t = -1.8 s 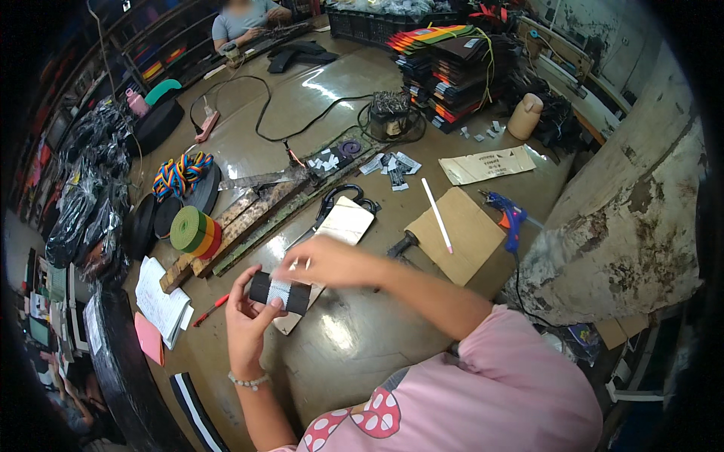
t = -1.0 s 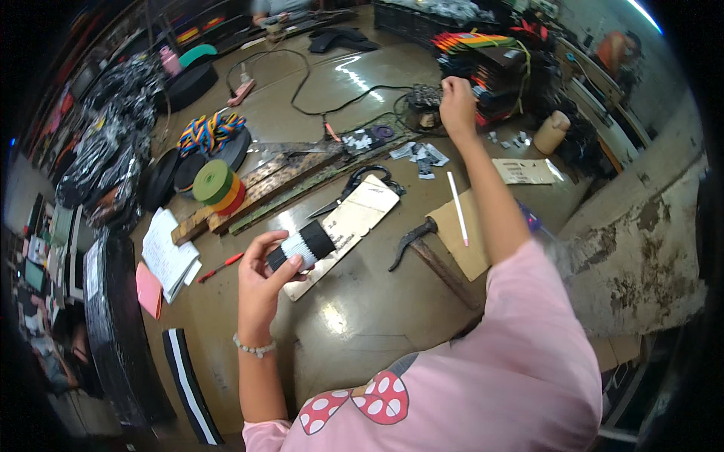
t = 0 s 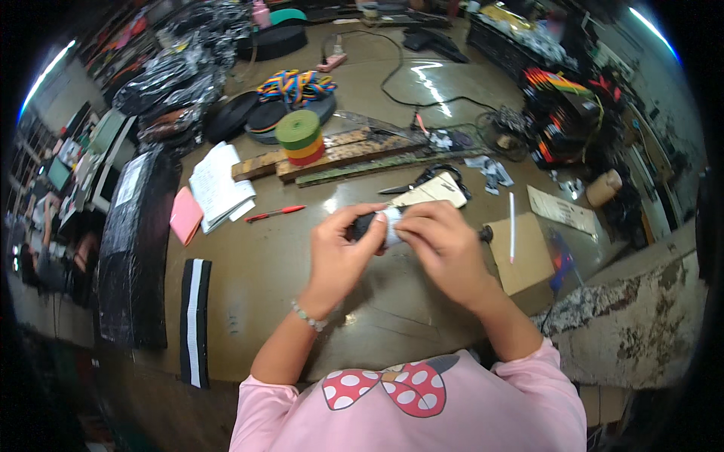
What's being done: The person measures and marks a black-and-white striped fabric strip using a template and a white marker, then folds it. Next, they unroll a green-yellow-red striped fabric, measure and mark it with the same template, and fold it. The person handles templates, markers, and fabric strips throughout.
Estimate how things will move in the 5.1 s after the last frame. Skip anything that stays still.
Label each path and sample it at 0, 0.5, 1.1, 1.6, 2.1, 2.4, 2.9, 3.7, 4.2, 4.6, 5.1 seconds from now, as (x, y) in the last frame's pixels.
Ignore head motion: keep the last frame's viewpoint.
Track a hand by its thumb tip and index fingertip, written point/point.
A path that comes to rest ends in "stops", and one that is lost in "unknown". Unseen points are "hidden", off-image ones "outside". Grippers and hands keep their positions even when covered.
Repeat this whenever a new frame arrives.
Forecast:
black-and-white striped fabric roll: (385, 227) (389, 227) (538, 167) (555, 175) stops
long notched cardboard template: (430, 195) (430, 195) (430, 195) (430, 195) (430, 195) (419, 217) (393, 243) (477, 161) (540, 197) (472, 183) (450, 193)
left hand: (383, 216)/(384, 208) (387, 219)/(389, 212) (398, 253)/(402, 222) (366, 308)/(376, 279) (352, 302)/(353, 283) (350, 264)/(340, 233) (331, 291)/(328, 263) (312, 284)/(290, 250) (325, 279)/(325, 265) (320, 278)/(321, 265) (216, 257)/(214, 252)
right hand: (408, 234)/(405, 216) (400, 257)/(399, 231) (531, 169)/(536, 153) (557, 157)/(572, 140) unknown

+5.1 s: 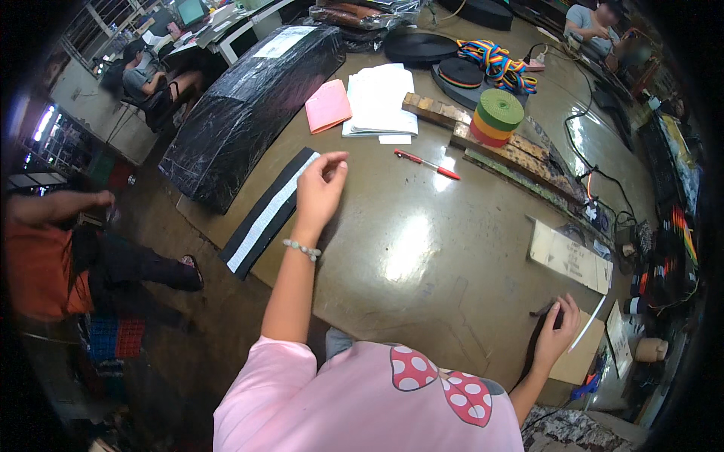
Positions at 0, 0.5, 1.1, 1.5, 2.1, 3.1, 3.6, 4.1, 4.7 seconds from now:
green-yellow-red striped fabric roll: (497, 118) (497, 118) (482, 236) (456, 278) (461, 286) (460, 287) (474, 303) (467, 294) (436, 283)
white marker pen: (588, 323) (588, 323) (588, 323) (588, 323) (588, 323) (588, 323) (588, 323) (586, 324) (556, 334)
left hand: (343, 164)/(341, 157) (464, 135)/(445, 86) (488, 229)/(475, 190) (456, 273)/(434, 245) (461, 280)/(437, 250) (450, 304)/(453, 260) (460, 330)/(476, 282) (405, 287)/(419, 266) (269, 247)/(271, 227)
right hand: (556, 306)/(559, 300) (549, 309)/(552, 303) (508, 304)/(519, 285) (472, 301)/(482, 292) (480, 306)/(480, 304) (625, 273)/(627, 269) (641, 239)/(642, 237) (581, 317)/(583, 330) (533, 340)/(550, 336)

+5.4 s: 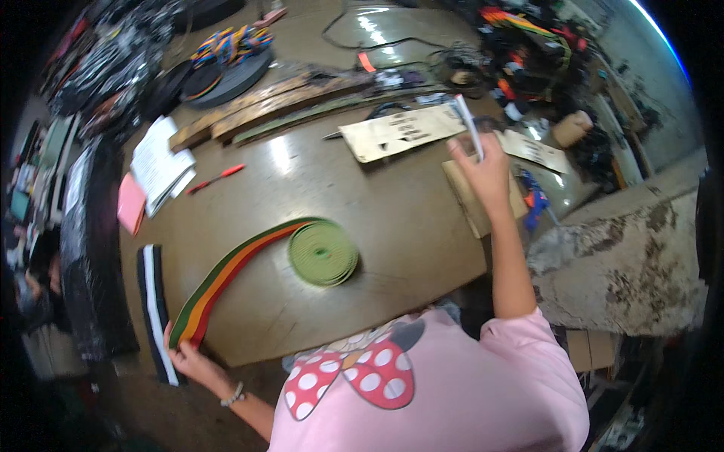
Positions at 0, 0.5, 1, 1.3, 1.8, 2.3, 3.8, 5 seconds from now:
long notched cardboard template: (404, 131) (404, 131) (395, 135) (393, 118) (285, 245) stops
green-yellow-red striped fabric roll: (322, 253) (352, 235) (446, 209) (436, 217) (439, 211) (451, 203) (452, 212) (465, 211)
white marker pen: (469, 128) (318, 287) (424, 120) (410, 125) (283, 294) (328, 208) (332, 220) (334, 218)
left hand: (179, 338)/(169, 322) (181, 344)/(172, 329) (194, 304)/(169, 292) (202, 298)/(192, 295) (214, 286)/(200, 280) (231, 283)/(207, 281) (226, 280)/(222, 275) (303, 289)/(293, 253)
right hand: (447, 155)/(454, 149) (348, 278)/(346, 270) (431, 153)/(423, 122) (433, 130)/(415, 112) (309, 278)/(284, 256) (347, 239)/(344, 195) (356, 241)/(352, 201) (354, 244)/(351, 208)

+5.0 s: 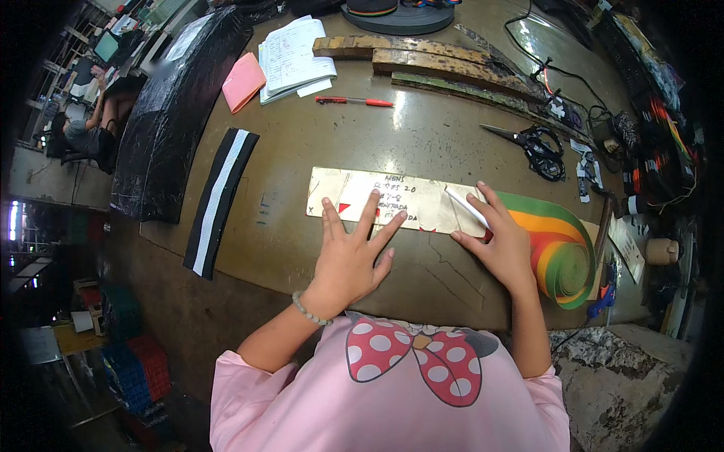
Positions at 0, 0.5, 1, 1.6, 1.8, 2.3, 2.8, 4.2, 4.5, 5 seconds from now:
white marker pen: (468, 210) (489, 208) (434, 210) (414, 257) (449, 220) (450, 200) (401, 218) (463, 288) (502, 251) (505, 248)
left hand: (387, 252)/(398, 214) (411, 269)/(410, 218) (416, 270)/(408, 225) (409, 273)/(399, 223) (421, 267)/(410, 224) (426, 269)/(422, 222) (418, 269)/(404, 218) (397, 261)/(403, 222) (419, 224)/(440, 194) (421, 219)/(458, 193)
right hand: (456, 238)/(470, 203) (461, 184)/(440, 205) (386, 196)/(402, 212) (385, 228)/(397, 224) (397, 216)/(412, 218) (409, 170)/(419, 172) (355, 210)/(374, 214) (440, 242)/(455, 252) (462, 218)/(472, 226) (480, 222)/(493, 231)

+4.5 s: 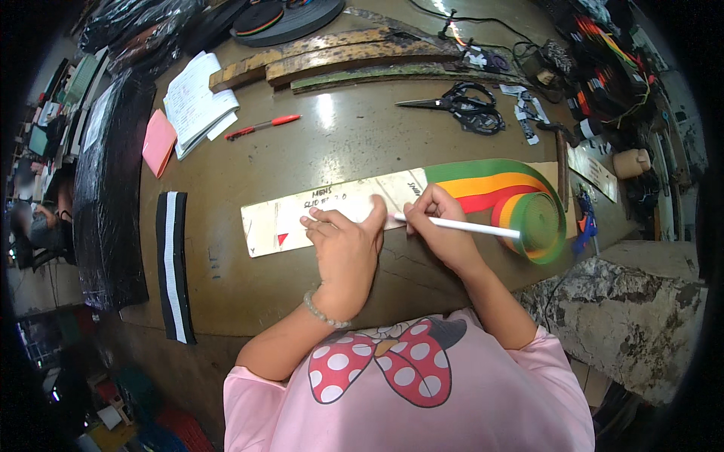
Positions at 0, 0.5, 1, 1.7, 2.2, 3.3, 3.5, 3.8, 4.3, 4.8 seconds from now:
long notched cardboard template: (335, 210) (335, 209) (330, 207) (507, 234) (385, 200) (340, 204) stops
green-yellow-red striped fabric roll: (529, 223) (529, 223) (529, 223) (538, 214) (512, 201) (523, 182) stops
white marker pen: (458, 225) (461, 220) (518, 248) (482, 317) (411, 229) (442, 204) (439, 206) (435, 255) (384, 273) (406, 211)
left hand: (366, 225)/(376, 188) (367, 219)/(394, 181) (412, 221)/(406, 180) (418, 215)/(403, 180) (243, 229)/(236, 215) (279, 259)/(273, 228) (278, 259)/(273, 232) (299, 238)/(290, 221) (303, 238)/(325, 209) (305, 236)/(321, 212)
right hand: (405, 206)/(419, 210) (427, 203)/(443, 207) (518, 189)/(493, 189) (442, 260)/(473, 189) (385, 238)/(405, 204) (418, 208)/(414, 167) (416, 209)/(413, 168) (372, 213)/(367, 202) (342, 246)/(356, 245) (352, 209)/(368, 215)

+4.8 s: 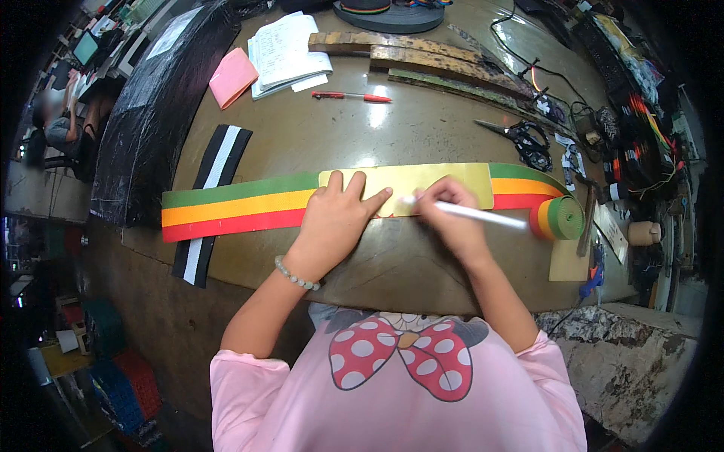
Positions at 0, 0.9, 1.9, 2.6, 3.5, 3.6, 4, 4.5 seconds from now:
long notched cardboard template: (406, 189) (403, 190) (404, 190) (565, 181) (465, 128) (462, 147) (461, 181) (409, 189)
green-yellow-red striped fabric roll: (558, 218) (558, 218) (558, 218) (558, 218) (562, 235) (563, 227) (566, 217) (553, 216)
white marker pen: (466, 211) (510, 204) (523, 189) (507, 280) (489, 193) (487, 199) (483, 203) (454, 210)
left hand: (362, 210)/(384, 192) (416, 203)/(434, 181) (425, 198)/(458, 180) (550, 238)/(564, 136) (351, 169)/(331, 161) (302, 175)/(283, 168) (298, 172)/(297, 163) (335, 221)/(330, 190)
right hand: (419, 196)/(430, 206) (475, 185)/(487, 201) (498, 175)/(509, 190) (514, 216)/(511, 199) (478, 183)/(500, 171) (483, 188)/(496, 179) (478, 184)/(476, 176) (432, 217)/(440, 183)

